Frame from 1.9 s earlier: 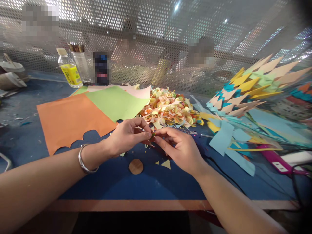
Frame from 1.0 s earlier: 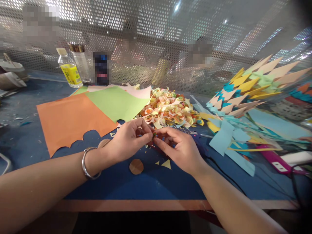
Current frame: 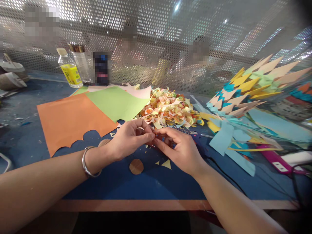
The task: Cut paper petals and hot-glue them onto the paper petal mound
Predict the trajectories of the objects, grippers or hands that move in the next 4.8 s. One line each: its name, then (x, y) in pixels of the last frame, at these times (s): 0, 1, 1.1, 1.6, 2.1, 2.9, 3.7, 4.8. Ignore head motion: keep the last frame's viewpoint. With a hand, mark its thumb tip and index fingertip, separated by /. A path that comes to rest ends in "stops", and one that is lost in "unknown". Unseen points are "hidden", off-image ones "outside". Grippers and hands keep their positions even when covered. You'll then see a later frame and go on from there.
small orange and green paper petal: (155, 135) (156, 135) (156, 135) (157, 135) (158, 136) (158, 136) (155, 136) (151, 143)
left hand: (157, 136)/(151, 136) (155, 135)/(150, 137) (154, 135)/(150, 136) (153, 136)/(151, 139) (158, 137)/(152, 136) (158, 137)/(151, 132) (150, 139)/(151, 139) (154, 138)/(150, 136)
right hand: (154, 140)/(153, 135) (155, 141)/(153, 132) (154, 140)/(152, 133) (158, 140)/(153, 133) (160, 137)/(155, 133) (161, 137)/(156, 134) (160, 139)/(154, 136) (157, 142)/(154, 143)

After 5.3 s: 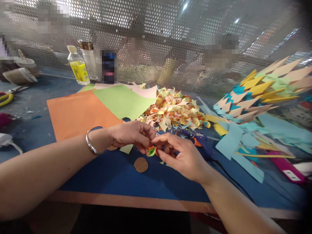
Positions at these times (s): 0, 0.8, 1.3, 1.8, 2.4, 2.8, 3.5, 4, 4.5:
small orange and green paper petal: (152, 151) (154, 154) (159, 144) (159, 143) (161, 138) (163, 137) (163, 136) (161, 137) (160, 137)
left hand: (153, 149)/(155, 143) (159, 147)/(161, 138) (162, 137)/(160, 130) (160, 141)/(159, 133) (157, 127)/(155, 125) (158, 137)/(160, 138) (156, 137)/(160, 135) (155, 139)/(159, 136) (156, 140)/(157, 131)
right hand: (158, 151)/(153, 145) (158, 156)/(156, 153) (163, 146)/(163, 143) (161, 147)/(159, 140) (164, 142)/(163, 138) (164, 140)/(164, 136) (164, 140)/(164, 136) stops

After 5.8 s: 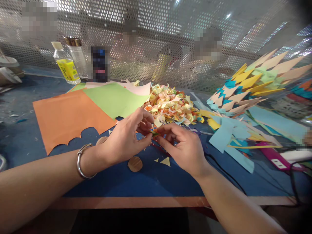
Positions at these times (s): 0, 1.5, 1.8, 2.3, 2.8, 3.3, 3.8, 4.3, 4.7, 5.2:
small orange and green paper petal: (155, 133) (156, 134) (156, 134) (155, 134) (155, 134) (153, 135) (152, 137) stops
left hand: (148, 135)/(152, 125) (149, 135)/(153, 134) (149, 135)/(153, 134) (149, 136)/(155, 132) (149, 136)/(154, 132) (148, 138)/(153, 136) (146, 140)/(148, 139) (147, 140)/(147, 139) (148, 137)/(149, 137) (145, 143)/(149, 144)
right hand: (156, 137)/(157, 133) (158, 136)/(158, 132) (158, 136)/(157, 133) (157, 137)/(156, 133) (157, 137)/(157, 134) (156, 139)/(155, 136) (154, 142)/(153, 140) (153, 141)/(154, 141) (152, 141)/(151, 138) (153, 144)/(154, 146)

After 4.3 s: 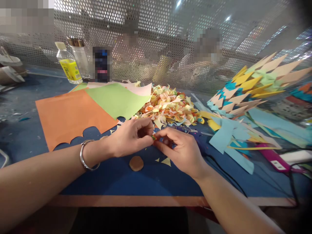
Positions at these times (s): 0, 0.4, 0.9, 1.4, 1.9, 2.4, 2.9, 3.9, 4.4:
small orange and green paper petal: (155, 137) (152, 138) (154, 139) (152, 136) (154, 138) (152, 140) (152, 144) stops
left hand: (148, 139)/(149, 138) (150, 137)/(150, 136) (147, 142)/(150, 143) (148, 135)/(149, 136) (149, 137)/(151, 138) (152, 141)/(151, 141) (147, 144)/(149, 145) (152, 141)/(150, 142) (152, 146)/(148, 145)
right hand: (154, 141)/(155, 141) (154, 141)/(153, 138) (154, 143)/(155, 145) (155, 139)/(153, 137) (155, 139)/(154, 139) (154, 143)/(153, 144) (153, 145)/(153, 148) stops

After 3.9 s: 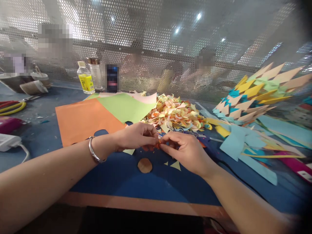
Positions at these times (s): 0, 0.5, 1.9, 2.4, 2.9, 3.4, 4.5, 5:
small orange and green paper petal: (159, 143) (158, 144) (159, 143) (157, 142) (156, 130) (154, 130) (157, 128) (158, 132)
dark blue hot glue gun: (205, 141) (205, 141) (205, 141) (205, 141) (205, 142) (218, 133) (201, 128) (195, 132)
left hand: (161, 142)/(158, 143) (160, 145)/(157, 145) (157, 144)/(158, 143) (154, 141)/(155, 140) (154, 131)/(153, 128) (151, 129)/(152, 126) (156, 129)/(153, 126) (155, 131)/(154, 128)
right hand: (161, 145)/(160, 148) (161, 146)/(160, 150) (161, 143)/(160, 147) (164, 141)/(163, 141) (207, 150)/(211, 150) (221, 146)/(221, 145) (191, 135)/(195, 142) (186, 140)/(188, 146)

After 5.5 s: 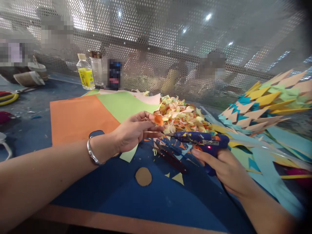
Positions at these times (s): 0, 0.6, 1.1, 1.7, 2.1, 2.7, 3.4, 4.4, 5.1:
small orange and green paper petal: (158, 120) (159, 121) (159, 121) (155, 124) (159, 134) (161, 139) (161, 140) (161, 139) (155, 118)
left hand: (156, 122)/(152, 119) (157, 124)/(152, 121) (156, 124)/(153, 121) (149, 126)/(149, 126) (154, 133)/(155, 132) (156, 138)/(157, 137) (156, 138)/(158, 138) (157, 138)/(157, 137) (153, 120)/(150, 118)

